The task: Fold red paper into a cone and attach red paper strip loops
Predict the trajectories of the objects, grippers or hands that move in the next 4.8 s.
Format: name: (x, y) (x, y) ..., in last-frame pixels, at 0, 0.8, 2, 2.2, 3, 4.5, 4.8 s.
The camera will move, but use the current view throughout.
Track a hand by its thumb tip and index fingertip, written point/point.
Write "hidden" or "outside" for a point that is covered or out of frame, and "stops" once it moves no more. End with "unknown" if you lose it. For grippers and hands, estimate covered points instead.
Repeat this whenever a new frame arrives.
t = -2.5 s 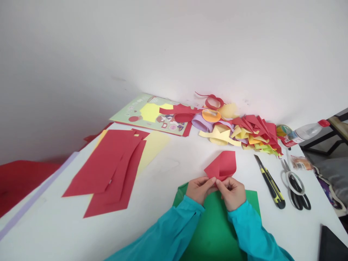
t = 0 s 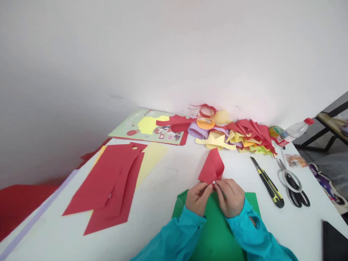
left hand: (214, 184)/(214, 190) (213, 189)/(220, 186) (213, 189)/(219, 188) (213, 188)/(218, 192) stops

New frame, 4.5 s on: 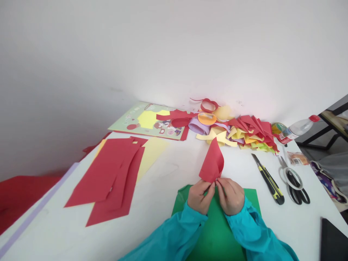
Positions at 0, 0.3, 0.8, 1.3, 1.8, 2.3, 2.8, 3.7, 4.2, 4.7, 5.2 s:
long red paper strip: (121, 183) (121, 183) (121, 183) (121, 183) (121, 183) (121, 183) (121, 183) (121, 183) (112, 161) (97, 168) outside
left hand: (214, 184)/(216, 189) (213, 183)/(217, 189) (214, 183)/(216, 190) (214, 183)/(217, 190) (214, 184)/(217, 190) (210, 174)/(210, 178) (215, 185)/(213, 195) (137, 164)/(142, 165) (124, 172)/(116, 163) (115, 170)/(121, 168) (179, 226)/(194, 217)
right hand: (219, 184)/(216, 180) (219, 184)/(216, 180) (219, 184)/(216, 180) (218, 184)/(216, 179) (221, 183)/(218, 183) (229, 176)/(227, 176) (215, 198)/(212, 193) (214, 195)/(211, 193) (213, 195)/(211, 193) (213, 202)/(207, 195) (231, 192)/(204, 192)

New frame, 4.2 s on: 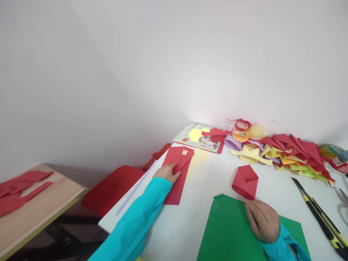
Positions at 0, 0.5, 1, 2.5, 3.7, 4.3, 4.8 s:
long red paper strip: (178, 161) (173, 163) (258, 242) (253, 226) (245, 213) (247, 232) (244, 215)
left hand: (179, 172)/(175, 164) (176, 169)/(178, 168) (219, 219)/(232, 215) (246, 197)/(247, 202) (235, 187)/(234, 187) (247, 201)/(249, 202) (245, 199)/(246, 198)
right hand: (247, 208)/(245, 204) (247, 215)/(241, 207) (266, 204)/(239, 199) (267, 209)/(241, 210) (275, 205)/(274, 245) (247, 225)/(238, 217) (243, 221)/(247, 228)

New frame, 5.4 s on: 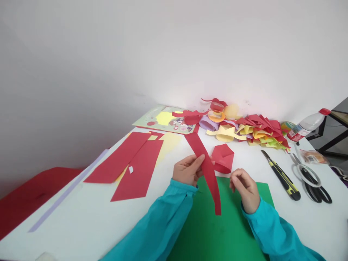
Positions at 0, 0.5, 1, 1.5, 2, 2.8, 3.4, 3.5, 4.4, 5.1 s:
long red paper strip: (207, 167) (221, 181) (239, 203) (235, 205) (229, 215) (143, 159) (128, 173) stops
wide red paper sheet: (118, 158) (118, 158) (118, 158) (118, 158) (118, 158) (118, 158) (118, 158) (118, 158) hidden (147, 205)
left hand: (208, 155)/(206, 157) (215, 168)/(207, 147) (238, 189)/(235, 194) (238, 197)/(229, 200) (240, 201)/(230, 202) (159, 158)/(160, 154) (91, 170)/(86, 167) (93, 174)/(89, 171) unknown
right hand: (233, 176)/(230, 182) (240, 193)/(235, 196) (233, 182)/(231, 184) (253, 161)/(247, 158) (232, 182)/(228, 179) (241, 176)/(233, 173) (236, 179)/(228, 178) (235, 179)/(228, 178) (235, 180)/(228, 180) (235, 184)/(232, 169)

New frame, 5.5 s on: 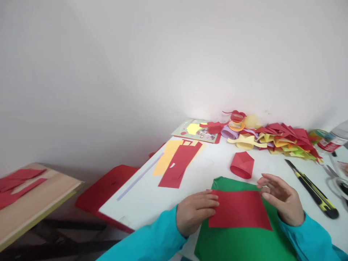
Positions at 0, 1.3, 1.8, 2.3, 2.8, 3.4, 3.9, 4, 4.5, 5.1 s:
long red paper strip: (181, 164) (181, 164) (181, 164) (181, 164) (199, 151) (277, 193) (286, 148) (277, 143) (264, 141) (267, 144)
wide red paper sheet: (238, 210) (232, 213) (159, 140) (175, 154) (172, 160) stops
right hand: (265, 193)/(263, 175) (254, 244)/(250, 225) (247, 239)/(242, 222) (250, 235)/(245, 223) (253, 234)/(246, 221) (252, 204)/(248, 187) (258, 169)/(257, 168) (261, 164)/(258, 168) (263, 158)/(263, 169) (263, 162)/(262, 171)

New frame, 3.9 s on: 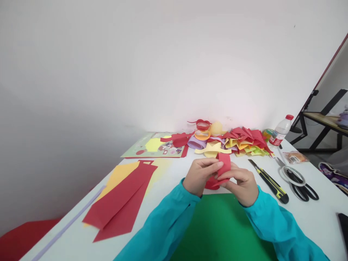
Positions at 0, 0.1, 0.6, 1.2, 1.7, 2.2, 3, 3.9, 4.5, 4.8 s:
long red paper strip: (223, 165) (221, 161) (219, 158) (220, 161) (217, 152) (213, 156) (230, 173) (226, 168) (222, 162) (230, 192)
left hand: (223, 163)/(223, 168) (221, 157)/(221, 162) (224, 160)/(222, 162) (220, 160)/(217, 160) (215, 155)/(211, 155) (214, 151)/(212, 153) (237, 196)/(250, 206) (218, 153)/(229, 165) (223, 167)/(229, 172) (226, 176)/(240, 180)
right hand: (218, 183)/(216, 182) (220, 176)/(220, 181) (223, 169)/(225, 179) (222, 174)/(222, 184) (215, 183)/(217, 180) (215, 190)/(210, 186) (225, 169)/(220, 175) (227, 176)/(215, 172) (217, 178)/(211, 176) (228, 176)/(224, 181)

